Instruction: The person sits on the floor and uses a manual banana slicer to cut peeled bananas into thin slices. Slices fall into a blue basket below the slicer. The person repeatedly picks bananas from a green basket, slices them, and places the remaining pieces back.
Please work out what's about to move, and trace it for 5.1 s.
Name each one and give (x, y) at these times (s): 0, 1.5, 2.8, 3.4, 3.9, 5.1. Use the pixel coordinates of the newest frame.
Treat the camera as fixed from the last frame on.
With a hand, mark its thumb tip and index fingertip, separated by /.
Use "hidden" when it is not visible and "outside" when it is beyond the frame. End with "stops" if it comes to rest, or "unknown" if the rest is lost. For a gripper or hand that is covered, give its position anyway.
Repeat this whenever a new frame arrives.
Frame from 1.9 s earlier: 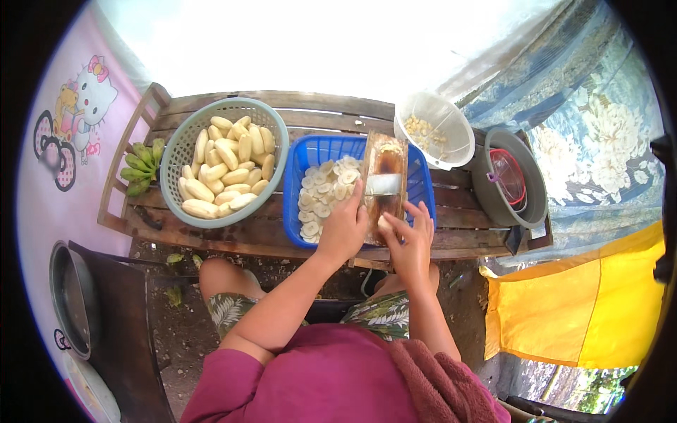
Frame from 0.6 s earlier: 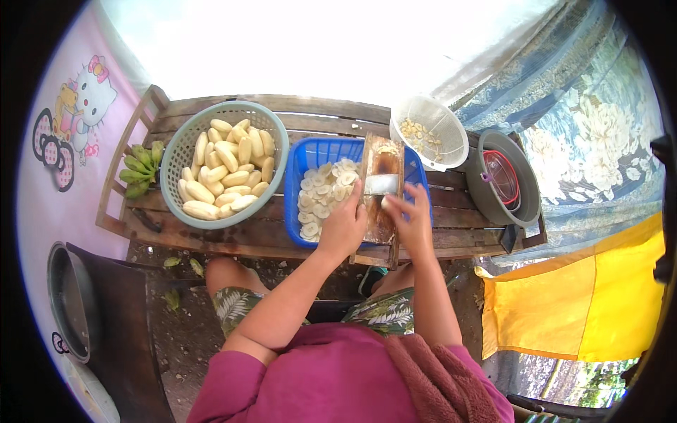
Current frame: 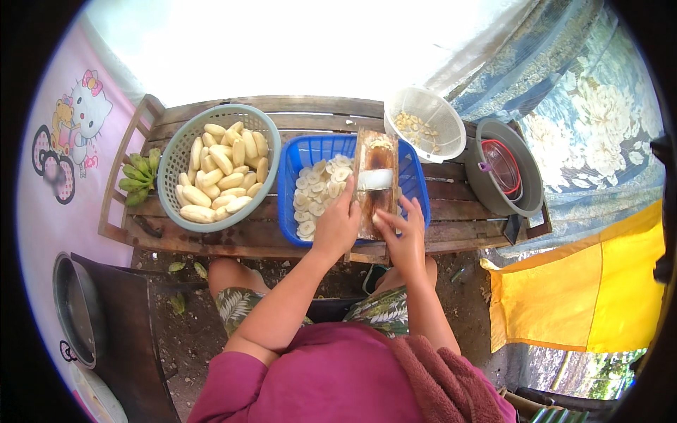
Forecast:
small peeled banana piece: (377, 219) (380, 196) hidden hidden hidden hidden
whole peeled banana: (221, 160) (221, 160) (221, 160) (221, 160) (221, 160) (284, 143)
left hand: (355, 204)/(349, 176) (358, 206)/(351, 177) (357, 207)/(351, 178) (356, 205)/(350, 176) (357, 204)/(351, 178) (282, 142)/(281, 130)
right hand: (378, 222)/(381, 210) (378, 200)/(382, 188) (380, 187)/(384, 183) (380, 170)/(382, 171) (389, 166)/(393, 165) (315, 163)/(316, 132)

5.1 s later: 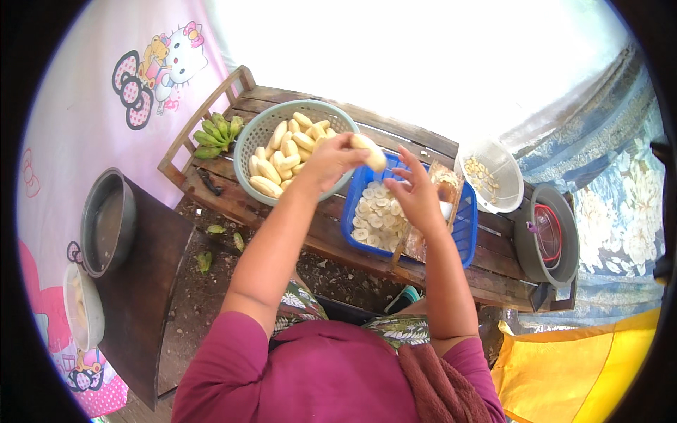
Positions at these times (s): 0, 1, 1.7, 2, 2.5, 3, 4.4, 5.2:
wooden banana slicer with metal blade: (441, 205) (433, 213) (423, 207) stops
whole peeled banana: (368, 152) (450, 213) (433, 213) (442, 187) (437, 197) (439, 205) (433, 224) (439, 187)
left hand: (366, 151)/(366, 140) (418, 228)/(414, 199) (404, 225)/(399, 198) stops
right hand: (389, 178)/(397, 152) (438, 217)/(462, 201) (425, 215)/(445, 198) (434, 190)/(451, 176) (429, 200)/(446, 185) (430, 209)/(448, 191) (424, 229)/(444, 210) (429, 193)/(450, 177)

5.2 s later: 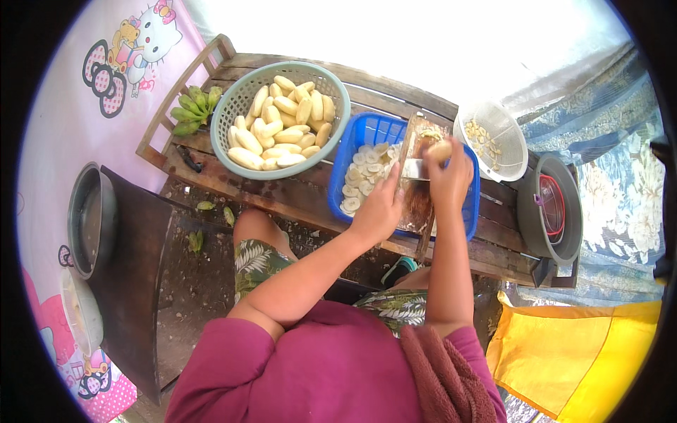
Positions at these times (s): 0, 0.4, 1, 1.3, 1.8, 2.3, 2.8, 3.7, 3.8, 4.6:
whole peeled banana: (438, 151) (424, 202) (429, 180) (431, 185) (428, 185) (430, 165) (435, 149) (427, 156) (430, 146) (421, 193)
right hand: (427, 157)/(449, 141) (414, 209)/(434, 187) (420, 183)/(442, 163) (422, 188)/(441, 168) (418, 188)/(438, 167) (421, 173)/(438, 152) (426, 159)/(444, 138) (419, 189)/(435, 165) (420, 163)/(438, 141) (416, 198)/(431, 172)

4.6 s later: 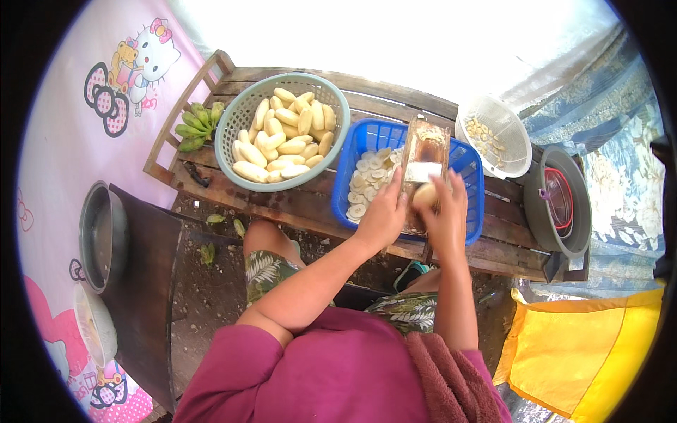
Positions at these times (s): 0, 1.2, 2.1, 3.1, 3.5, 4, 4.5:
wooden banana slicer with metal blade: (423, 174) (425, 176) (406, 173) stops
whole peeled banana: (425, 196) (424, 214) (416, 138) (418, 136) (414, 186) (413, 204) (409, 210)
left hand: (404, 196)/(395, 167) (407, 197)/(398, 167) (390, 195)/(381, 166) stops
right hand: (421, 201)/(434, 174) (420, 217)/(431, 190) (413, 148)/(424, 129) (413, 147)/(426, 131) (408, 189)/(420, 169) (409, 206)/(419, 186) (407, 210)/(417, 189)

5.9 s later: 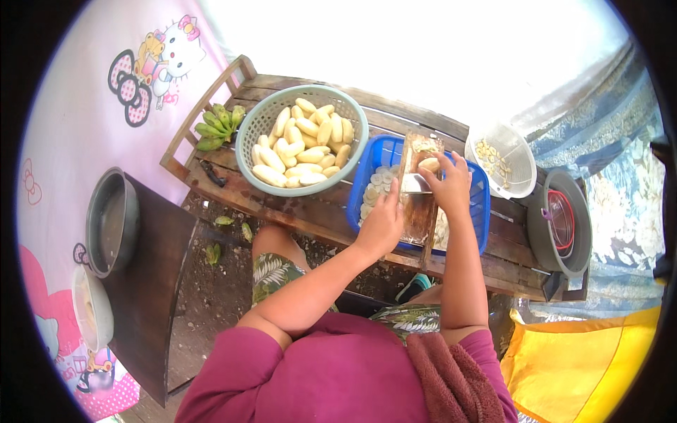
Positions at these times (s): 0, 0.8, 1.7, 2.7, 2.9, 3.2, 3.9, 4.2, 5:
whole peeled banana: (428, 166) (425, 175) (420, 217) (426, 185) (417, 219) (427, 173) (416, 222) (428, 161) (427, 172)
right hand: (424, 169)/(437, 153) (422, 183)/(434, 171) (419, 222)/(427, 207) (425, 192)/(434, 179) (417, 221)/(425, 207) (423, 181)/(433, 171) (414, 221)/(424, 208) (425, 168)/(434, 160) (424, 179)/(430, 167)

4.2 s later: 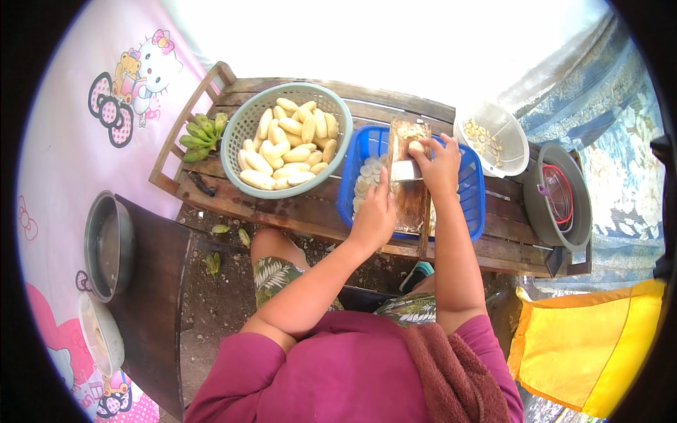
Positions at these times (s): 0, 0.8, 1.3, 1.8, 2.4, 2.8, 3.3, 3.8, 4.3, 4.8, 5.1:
whole peeled banana: (417, 147) (417, 159) (416, 150) (416, 149) (416, 160) (411, 165) (415, 182) (417, 167) (414, 158) (412, 195) (416, 172)
right hand: (414, 154)/(423, 146) (414, 166)/(419, 153) (411, 158)/(418, 148) (412, 157)/(419, 147) (409, 165)/(416, 155) (407, 170)/(414, 159) (410, 187)/(414, 177) (410, 170)/(416, 162) (411, 159)/(414, 151) (409, 197)/(413, 188) (412, 174)/(416, 168)

